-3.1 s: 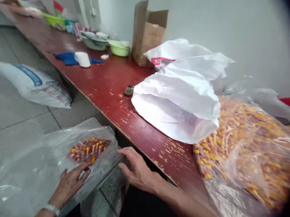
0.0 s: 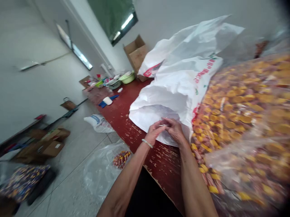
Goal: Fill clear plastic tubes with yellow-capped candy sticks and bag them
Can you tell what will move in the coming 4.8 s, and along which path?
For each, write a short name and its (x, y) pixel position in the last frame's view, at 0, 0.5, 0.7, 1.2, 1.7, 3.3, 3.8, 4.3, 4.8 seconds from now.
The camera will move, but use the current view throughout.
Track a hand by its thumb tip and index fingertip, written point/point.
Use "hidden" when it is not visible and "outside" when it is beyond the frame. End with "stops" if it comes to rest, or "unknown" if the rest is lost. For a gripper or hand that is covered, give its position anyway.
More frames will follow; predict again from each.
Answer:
bunch of clear plastic tubes: (163, 125) (160, 128) (158, 129) (152, 133) (142, 136) (171, 177) (175, 150) (171, 163) (175, 178)
left hand: (167, 127)/(166, 122) (160, 133)/(161, 126) (155, 131)/(156, 126) (149, 139)/(152, 130) (142, 136)/(147, 128) (178, 199)/(185, 175) (185, 165)/(184, 146) (179, 176)/(182, 162) (179, 194)/(186, 180)
right hand: (163, 126)/(162, 118) (158, 130)/(158, 124) (166, 131)/(161, 125) (157, 135)/(157, 130) (169, 125)/(165, 123) (181, 160)/(180, 148) (213, 191)/(200, 174) (219, 185)/(217, 168) (185, 188)/(181, 181)

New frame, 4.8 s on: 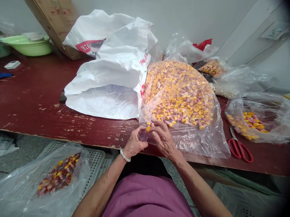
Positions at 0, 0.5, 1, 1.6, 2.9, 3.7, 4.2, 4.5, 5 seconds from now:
bunch of clear plastic tubes: (143, 135) (141, 135) (140, 133) (144, 135) (143, 133) (144, 135) (146, 135) (148, 136) (149, 137)
yellow-capped candy stick: hidden hidden (160, 127) (151, 134) (147, 135) (148, 136) (150, 137) (152, 138) (153, 140)
yellow-capped candy stick: hidden hidden hidden hidden hidden hidden hidden (168, 122) (160, 128)
left hand: (148, 143)/(150, 131) (143, 142)/(145, 131) (143, 139)/(144, 129) (145, 142)/(149, 132) (145, 140)/(148, 131) (146, 141)/(148, 131) (146, 142)/(150, 131) (147, 143)/(152, 131) (148, 145)/(153, 135)
right hand: (153, 132)/(149, 131) (157, 130)/(153, 128) (158, 128)/(158, 125) (157, 137)/(151, 129) (178, 130)/(176, 124) (164, 123)/(163, 120) (170, 121)/(169, 118) (167, 123)/(165, 119) (158, 128)/(155, 122)

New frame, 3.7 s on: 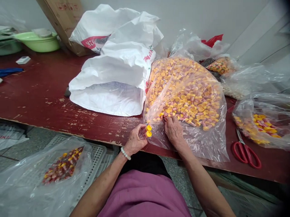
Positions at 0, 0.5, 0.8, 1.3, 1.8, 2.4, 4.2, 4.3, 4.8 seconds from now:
bunch of clear plastic tubes: (145, 133) (146, 133) (148, 133) (150, 135) (149, 135) (144, 133) (44, 169) hidden hidden
yellow-capped candy stick: (149, 134) (151, 135) (153, 136) (154, 138) (153, 137) hidden hidden hidden hidden
yellow-capped candy stick: hidden hidden (170, 121) (160, 126) (160, 113) (144, 131) hidden hidden hidden
left hand: (146, 139)/(149, 129) (146, 140)/(150, 129) (147, 141)/(152, 129) (148, 143)/(154, 133) (149, 145)/(154, 136) (152, 142)/(152, 135) (49, 161)/(40, 162) (61, 144)/(54, 140) (124, 99)/(122, 91)
right hand: (166, 122)/(165, 119) (172, 120)/(171, 117) (168, 121)/(166, 118) (159, 126)/(156, 120) (155, 117)/(154, 113) (145, 143)/(145, 135) (124, 125)/(117, 120) (126, 111)/(121, 106) (129, 92)/(127, 85)

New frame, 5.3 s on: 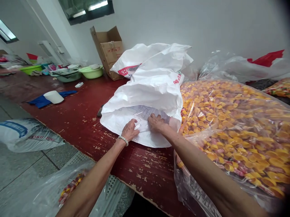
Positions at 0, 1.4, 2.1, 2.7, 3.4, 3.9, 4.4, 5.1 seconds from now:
bunch of clear plastic tubes: (138, 125) (132, 137) (131, 136) (135, 142) (143, 148) (146, 160) (145, 157) (146, 170)
left hand: (136, 130)/(139, 122) (136, 135)/(136, 130) (133, 136)/(133, 127) (135, 137)/(138, 132) (153, 160)/(144, 143) (157, 166)/(147, 150) (160, 167)/(147, 149) (160, 181)/(148, 161)
right hand: (154, 127)/(149, 120) (151, 128)/(148, 125) (155, 123)/(151, 118) (145, 141)/(135, 136) (142, 154)/(146, 134) (147, 179)/(152, 144) (172, 199)/(175, 162) (274, 155)/(275, 146)

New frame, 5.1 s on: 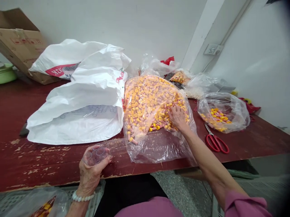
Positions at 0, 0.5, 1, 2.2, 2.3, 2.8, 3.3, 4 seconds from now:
bunch of clear plastic tubes: (97, 155) (140, 143) (119, 132) (127, 158) (129, 157) (124, 156) (130, 157) (130, 157)
yellow-capped candy stick: hidden hidden (153, 136) (138, 152) (135, 153) (132, 152) (138, 155) (137, 153)
yellow-capped candy stick: hidden hidden hidden hidden hidden (162, 137) (152, 139) (132, 158)
left hand: (110, 156)/(99, 148) (150, 151)/(144, 141) (130, 134)/(122, 128) (133, 163)/(131, 152) (134, 163)/(132, 152) (135, 163)/(129, 150) (139, 166)/(134, 152) (139, 166)/(133, 153)
right hand: (170, 112)/(170, 107) (149, 132)/(142, 129) (153, 114)/(152, 113) (143, 153)/(134, 149) (144, 151)/(137, 143) (164, 140)/(156, 137) (152, 142)/(153, 133) (142, 155)/(140, 147)

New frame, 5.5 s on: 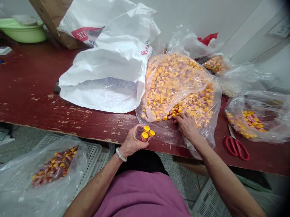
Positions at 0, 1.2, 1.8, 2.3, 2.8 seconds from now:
left hand: (151, 144)/(147, 132) (150, 144)/(149, 133) (149, 144)/(150, 134) (147, 146)/(150, 136) (146, 148)/(146, 135)
right hand: (179, 121)/(175, 119) (172, 122)/(165, 118) (162, 132)/(155, 128) (151, 135)/(143, 126) (147, 139)/(142, 123)

